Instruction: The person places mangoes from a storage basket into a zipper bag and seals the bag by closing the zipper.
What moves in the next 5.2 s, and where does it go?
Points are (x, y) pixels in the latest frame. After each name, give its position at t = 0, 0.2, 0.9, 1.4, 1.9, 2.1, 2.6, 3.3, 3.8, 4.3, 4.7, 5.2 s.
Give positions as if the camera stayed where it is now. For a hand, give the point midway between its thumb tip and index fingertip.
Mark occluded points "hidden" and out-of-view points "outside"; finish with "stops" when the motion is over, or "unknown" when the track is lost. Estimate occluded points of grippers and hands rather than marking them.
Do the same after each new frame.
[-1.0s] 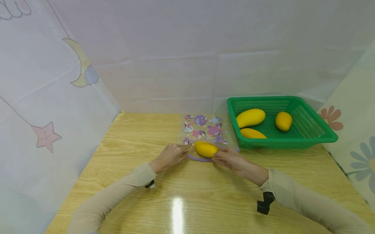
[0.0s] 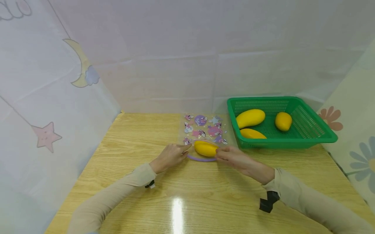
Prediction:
right hand: (219, 156) (221, 152) (220, 148) (222, 142) (223, 139) (225, 137) (230, 131) (239, 122) (245, 118) (250, 115) (253, 114) (256, 115)

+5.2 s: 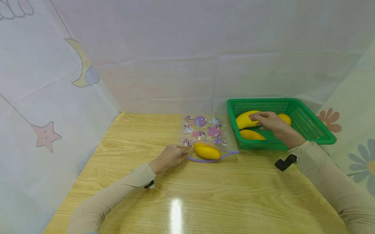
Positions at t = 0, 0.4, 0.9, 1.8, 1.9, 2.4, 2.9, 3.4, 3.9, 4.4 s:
right hand: (255, 116) (256, 117) (257, 118) (257, 123) (257, 124) (254, 127) (254, 128) stops

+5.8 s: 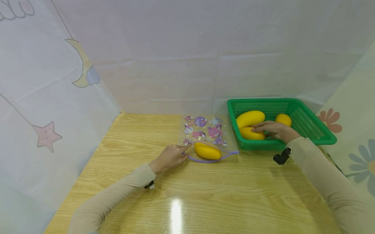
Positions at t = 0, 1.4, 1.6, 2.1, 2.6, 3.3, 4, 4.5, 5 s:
yellow mango: (253, 134) (254, 132) (254, 132) (254, 131) (256, 130) (257, 128) stops
right hand: (257, 129) (260, 126) (260, 126) (260, 124) (262, 122) (263, 120) stops

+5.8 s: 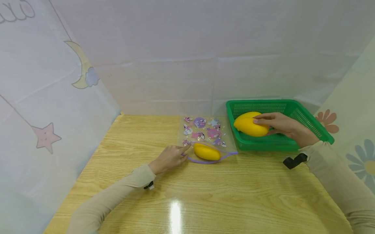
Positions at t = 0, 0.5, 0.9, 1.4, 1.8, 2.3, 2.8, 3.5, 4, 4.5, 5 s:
yellow mango: (252, 127) (249, 128) (247, 130) (245, 132) (243, 133) (241, 135) (237, 137) (234, 139) (232, 141) (231, 143) (229, 146)
right hand: (259, 120) (258, 121) (256, 123) (253, 125) (251, 127) (248, 129) (245, 131) (243, 134) (241, 134) (239, 137) (238, 141)

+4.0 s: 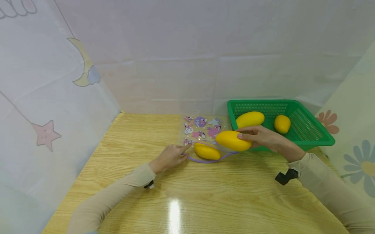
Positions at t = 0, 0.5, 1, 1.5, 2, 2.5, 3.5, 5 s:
yellow mango: (234, 140) (233, 143) (230, 146) (226, 150) (223, 152) (220, 154) (216, 160) (212, 161)
right hand: (242, 134) (241, 136) (239, 140) (236, 145) (233, 148) (230, 150) (226, 155) (222, 158)

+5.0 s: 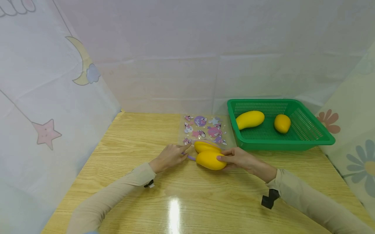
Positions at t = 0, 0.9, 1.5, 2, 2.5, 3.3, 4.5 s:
yellow mango: (212, 161) (210, 158) (208, 155) (208, 153) stops

